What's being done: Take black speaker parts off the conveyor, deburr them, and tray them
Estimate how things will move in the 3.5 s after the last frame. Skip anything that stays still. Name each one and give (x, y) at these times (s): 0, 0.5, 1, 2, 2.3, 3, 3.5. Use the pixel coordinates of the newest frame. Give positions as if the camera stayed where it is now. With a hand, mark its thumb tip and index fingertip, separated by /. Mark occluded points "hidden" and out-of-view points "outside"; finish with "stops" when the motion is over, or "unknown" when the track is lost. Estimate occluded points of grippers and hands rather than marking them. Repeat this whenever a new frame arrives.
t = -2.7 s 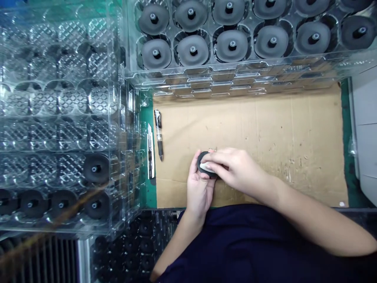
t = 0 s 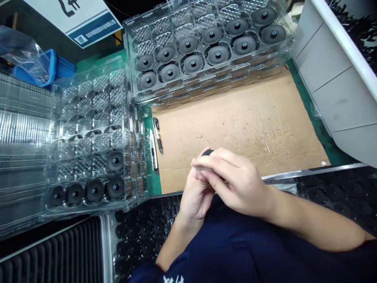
black oval speaker part: (208, 156) (207, 170) (208, 185) (182, 196) hidden (170, 181) (183, 173)
white wedge-shaped sponge: (194, 163) (225, 168) (190, 177) (179, 176) (227, 158) (182, 169) (219, 141)
left hand: (208, 168)/(205, 150) (210, 171)/(206, 152) (215, 174)/(216, 163) (199, 171)/(207, 162) (184, 181)/(197, 155) unknown
right hand: (214, 171)/(199, 165) (228, 169)/(216, 169) (214, 170)/(199, 172) (204, 167)/(192, 168) (230, 154)/(225, 152) (205, 174)/(189, 168) (223, 143)/(213, 141)

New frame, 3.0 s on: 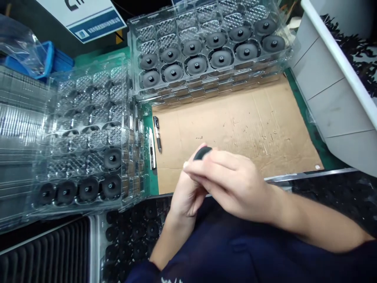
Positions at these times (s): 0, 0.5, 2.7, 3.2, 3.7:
black oval speaker part: (188, 171) (199, 163) outside outside outside
white wedge-shaped sponge: (186, 166) (223, 142) hidden hidden (248, 140)
right hand: (209, 171)/(193, 165) (226, 143)/(215, 140) unknown

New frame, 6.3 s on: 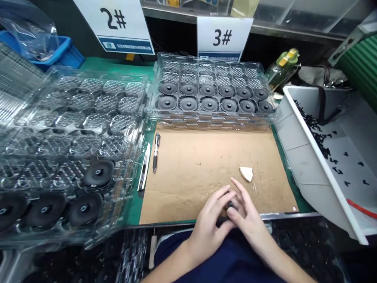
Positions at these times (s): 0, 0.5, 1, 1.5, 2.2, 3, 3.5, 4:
black oval speaker part: (229, 208) (200, 189) (199, 175) (199, 174) (205, 180) (215, 207) (223, 217) (217, 203)
white wedge-shaped sponge: (247, 173) (239, 175) (219, 176) (204, 191) (215, 164) (210, 221) (217, 192) (203, 182)
left hand: (233, 221)/(233, 195) (192, 190)/(194, 178) (198, 179)/(192, 168) (201, 180)/(192, 168) (203, 183)/(200, 170) (221, 215)/(212, 188) (220, 206)/(222, 199) (212, 201)/(213, 187)
right hand: (230, 209)/(234, 181) (241, 175)/(240, 171) (221, 173)/(218, 170) (207, 176)/(205, 179) (216, 168)/(212, 164) (231, 220)/(218, 215) (233, 203)/(219, 202) (226, 186)/(214, 184)

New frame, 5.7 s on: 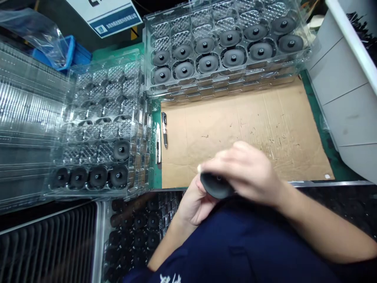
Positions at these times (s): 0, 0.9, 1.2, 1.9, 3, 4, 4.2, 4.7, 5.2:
black oval speaker part: (217, 182) (207, 192) (203, 188) (194, 179) hidden (212, 171) (215, 174) (215, 166) (215, 171)
white wedge-shaped sponge: (200, 168) (188, 176) (180, 179) (179, 164) hidden (214, 170) (206, 172) (240, 154) (190, 174)
left hand: (210, 174)/(216, 164) (207, 170)/(211, 164) (203, 170)/(208, 162) (194, 173)/(199, 155) unknown
right hand: (225, 166)/(211, 164) (212, 173)/(199, 173) (203, 173)/(190, 171) (203, 167)/(191, 157) (212, 168)/(198, 171) (234, 172)/(216, 173) (231, 171)/(215, 168) (240, 156)/(234, 151) (213, 182)/(195, 175)

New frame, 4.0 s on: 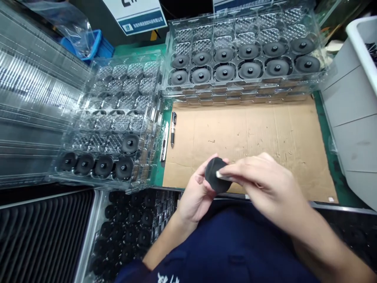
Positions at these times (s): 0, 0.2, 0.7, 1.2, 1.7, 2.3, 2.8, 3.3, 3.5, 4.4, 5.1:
black oval speaker part: (218, 175) (221, 179) (222, 171) (221, 176) (221, 182) (224, 182) (214, 175) (215, 175) (215, 175) (226, 183) (235, 201)
white wedge-shaped sponge: (221, 175) (214, 176) (247, 162) (199, 176) (254, 159) (244, 169) (248, 183) (229, 178) (221, 196) (242, 162) (242, 162)
left hand: (218, 182)/(216, 156) (223, 182)/(218, 156) (211, 174)/(219, 153) unknown
right hand: (240, 179)/(223, 178) (239, 178)/(224, 173) (246, 164)/(240, 158) (221, 186)/(205, 177) (256, 160)/(251, 152) (243, 171)/(236, 165) (252, 182)/(244, 174) (236, 196)/(225, 187) (236, 192)/(224, 186) (254, 172)/(250, 168) (250, 210)/(271, 201)

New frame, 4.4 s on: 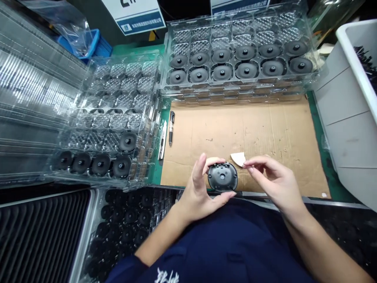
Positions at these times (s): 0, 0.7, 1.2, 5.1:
black oval speaker part: (223, 178) (231, 195) (228, 200) (107, 139)
left hand: (232, 196)/(204, 155) (246, 223)/(219, 150) (235, 202)/(223, 199) (289, 213)/(280, 163)
right hand: (250, 168)/(246, 164) (246, 203)/(266, 194) (250, 177)/(259, 172) (335, 218)/(335, 175)

